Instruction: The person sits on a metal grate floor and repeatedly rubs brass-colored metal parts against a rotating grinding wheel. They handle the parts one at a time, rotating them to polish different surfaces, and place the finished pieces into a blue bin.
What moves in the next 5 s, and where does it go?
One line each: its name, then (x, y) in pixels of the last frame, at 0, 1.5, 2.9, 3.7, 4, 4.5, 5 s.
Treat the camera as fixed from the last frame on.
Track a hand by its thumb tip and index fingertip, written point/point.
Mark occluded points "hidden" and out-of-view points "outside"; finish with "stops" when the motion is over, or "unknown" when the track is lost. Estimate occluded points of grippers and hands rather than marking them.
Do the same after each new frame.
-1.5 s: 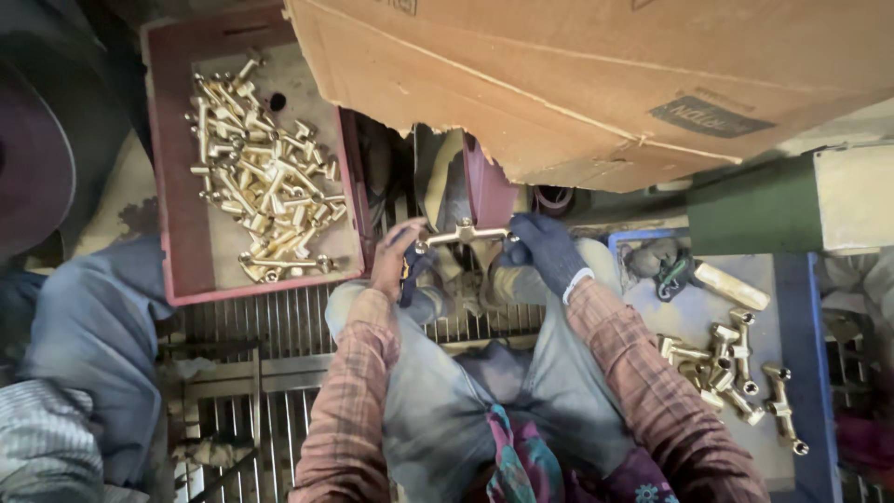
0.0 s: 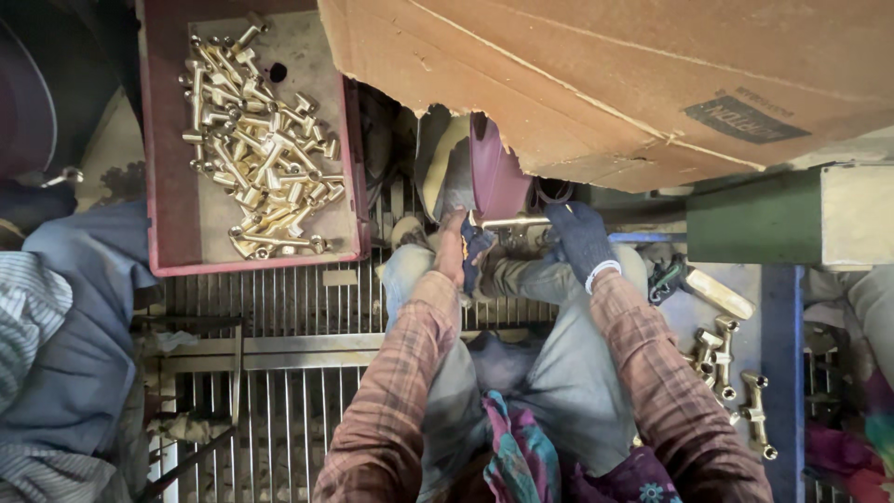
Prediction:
brass T-shaped pipe fitting: (514, 222) (517, 244) (467, 232) (465, 234) (403, 211) hidden hidden
left hand: (460, 209)/(469, 218) (462, 243)/(460, 236) (408, 209)/(416, 221) (422, 224)/(424, 230) (370, 184)/(357, 182) (403, 269)/(371, 254) (428, 267)/(402, 259)
right hand: (554, 208)/(551, 218) (568, 234)/(551, 230) (521, 227)/(510, 237) (514, 211)/(504, 227) (513, 263)/(500, 272) (662, 382)/(670, 375) (637, 392)/(632, 380)

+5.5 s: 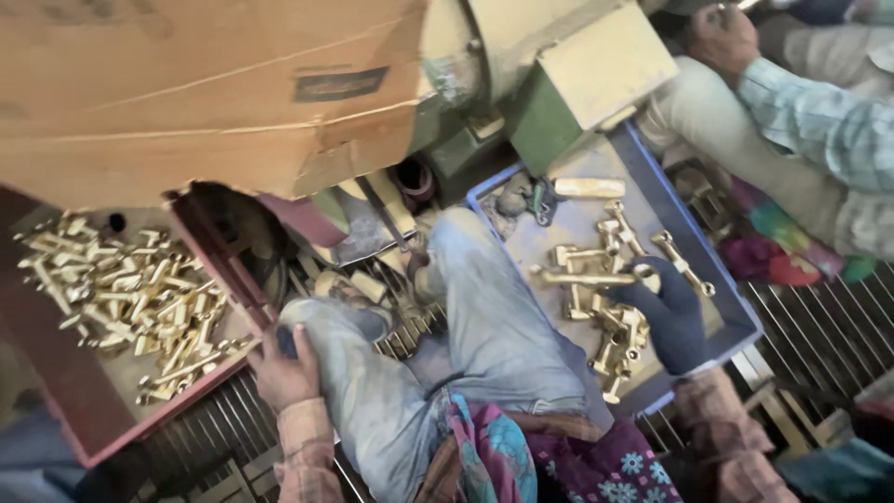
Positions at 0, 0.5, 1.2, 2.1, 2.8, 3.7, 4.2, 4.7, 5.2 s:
brass T-shaped pipe fitting: (594, 278) (362, 293) (341, 260) (336, 258) (349, 253) (336, 252) (348, 250) (310, 302) (294, 276)
left hand: (301, 324)/(273, 319) (287, 310)/(303, 303) (279, 275)/(295, 270) (291, 273)/(301, 272) (303, 274)/(318, 272) (277, 265)/(288, 264) (295, 264)/(315, 268) (243, 334)/(246, 321) (230, 297)/(237, 293)
right hand: (627, 287)/(628, 270) (393, 280)/(387, 259) (358, 249)/(360, 225) (346, 236)/(358, 244) (391, 254)/(355, 236) (352, 236)/(356, 223) (351, 224)/(368, 236) (363, 280)/(347, 261) (332, 253)/(327, 239)

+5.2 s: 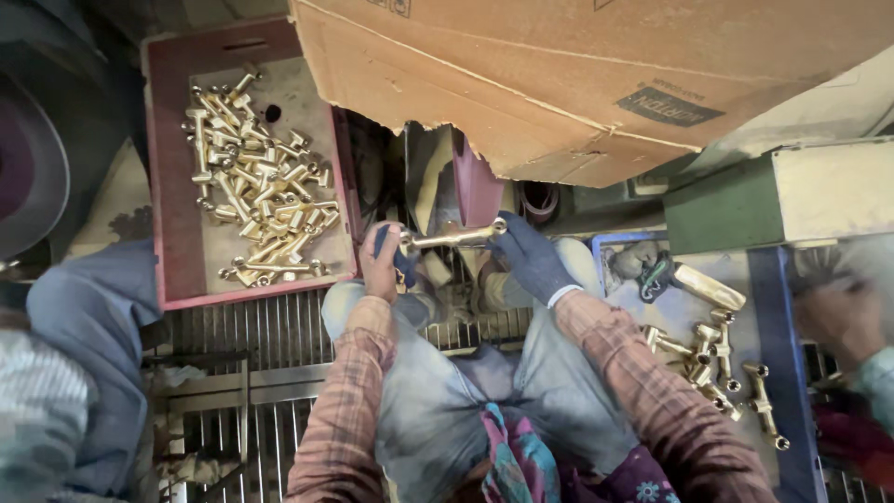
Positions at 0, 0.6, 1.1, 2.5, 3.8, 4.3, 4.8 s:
brass T-shaped pipe fitting: (454, 238) (448, 237) (452, 233) (450, 236) (503, 244) (500, 235) (500, 231)
left hand: (395, 229)/(399, 228) (391, 224)/(400, 227) (399, 232)/(402, 230) (402, 228)/(408, 217) (438, 227)/(446, 230) stops
right hand: (501, 234)/(498, 219) (497, 229)/(491, 217) (499, 216)/(490, 219) (501, 224)/(491, 221) (534, 245)/(538, 225) (526, 231)/(530, 215) (523, 215)/(523, 222)

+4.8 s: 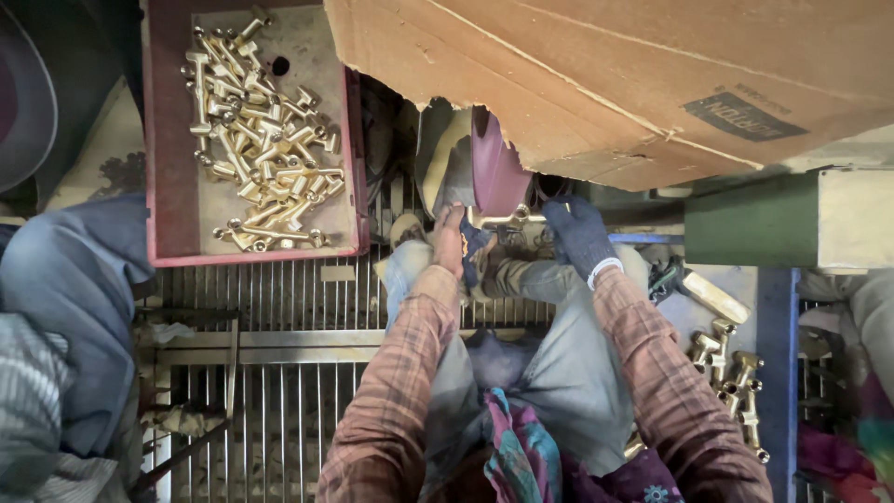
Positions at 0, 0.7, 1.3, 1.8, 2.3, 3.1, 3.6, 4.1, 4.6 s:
brass T-shaped pipe fitting: (518, 218) (532, 246) (520, 220) (514, 210) (488, 264) (461, 217) (463, 216) (465, 209) (462, 208)
left hand: (456, 205)/(459, 203) (457, 229)/(464, 233) (454, 197)/(462, 204) (455, 196)/(465, 213) (427, 258)/(425, 243) (404, 194)/(407, 197) (405, 192)/(414, 202) (409, 200)/(416, 202) (410, 196)/(409, 210)
right hand: (549, 204)/(546, 211) (565, 243)/(568, 230) (550, 217)/(552, 203) (545, 205)/(530, 205) (540, 269)/(531, 242) (507, 220)/(508, 202) (511, 213)/(507, 200) (518, 198)/(509, 207) (520, 194)/(510, 216)

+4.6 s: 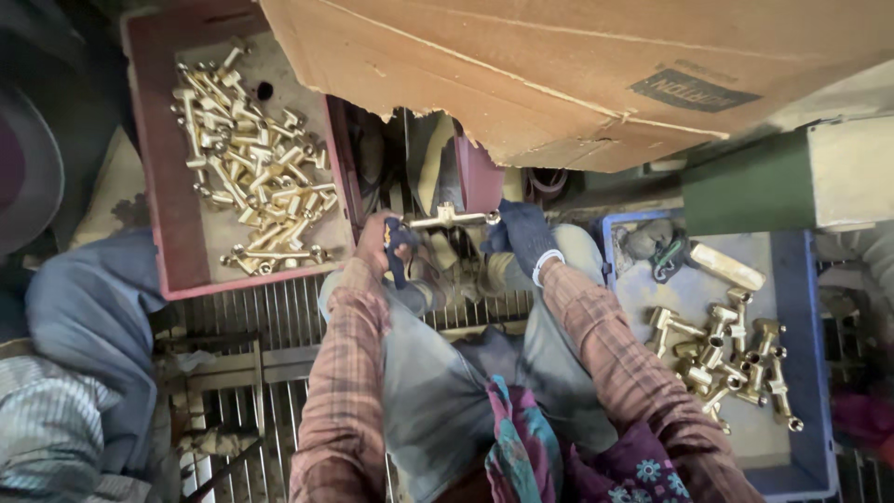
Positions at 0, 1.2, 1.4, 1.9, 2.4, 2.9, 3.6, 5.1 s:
brass T-shaped pipe fitting: (447, 218) (449, 220) (446, 221) (496, 304) (489, 315) (509, 236) (499, 215) (499, 225)
left hand: (398, 212)/(398, 226) (396, 216)/(409, 211) (394, 219)/(407, 219) (478, 339)/(475, 312) (426, 278)/(436, 274) (440, 220)/(448, 223) (440, 207)/(446, 214) (446, 216)/(459, 228)
right hand: (499, 198)/(492, 221) (500, 204)/(494, 215) (495, 197)/(492, 228) (517, 273)/(495, 268) (516, 360)/(513, 337) (546, 237)/(544, 218) (524, 200)/(524, 207) (529, 193)/(531, 226)

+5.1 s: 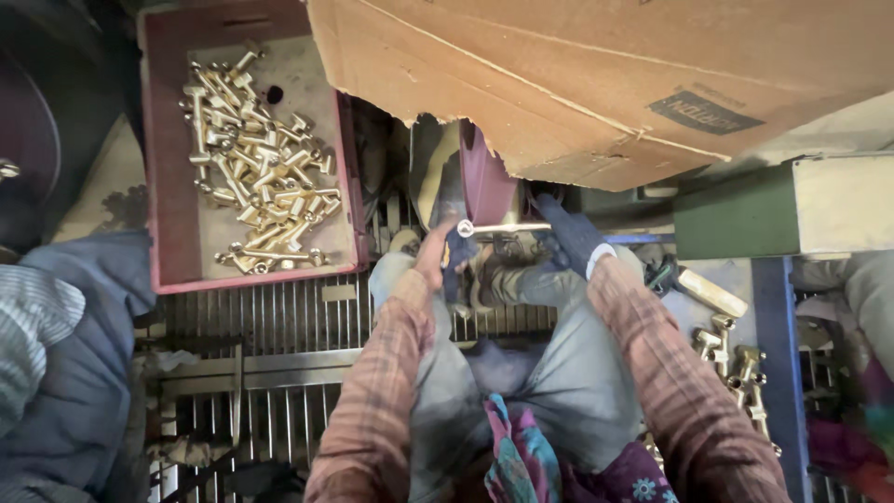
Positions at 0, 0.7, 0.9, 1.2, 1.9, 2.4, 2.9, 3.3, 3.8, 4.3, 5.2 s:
brass T-shaped pipe fitting: (508, 228) (466, 230) (463, 225) (461, 216) (467, 234) (461, 212) (492, 245) (512, 224) (510, 219) (514, 230) (507, 225)
left hand: (456, 214)/(467, 228) (409, 219)/(410, 218) (410, 210)/(413, 211) (412, 205)/(422, 210) (415, 233)/(417, 216) (413, 206)/(421, 201) (411, 239)/(426, 242) (442, 204)/(454, 211) (450, 202)/(462, 209) (446, 214)/(456, 213) (452, 213)/(466, 228)
right hand: (543, 199)/(542, 231) (518, 228)/(509, 208) (514, 217)/(505, 203) (513, 207)/(503, 208) (525, 236)/(514, 214) (514, 200)/(505, 215) (533, 238)/(527, 233) (550, 224)/(550, 204) (542, 204)/(542, 210) (551, 221)/(552, 228) (536, 200)/(537, 229)

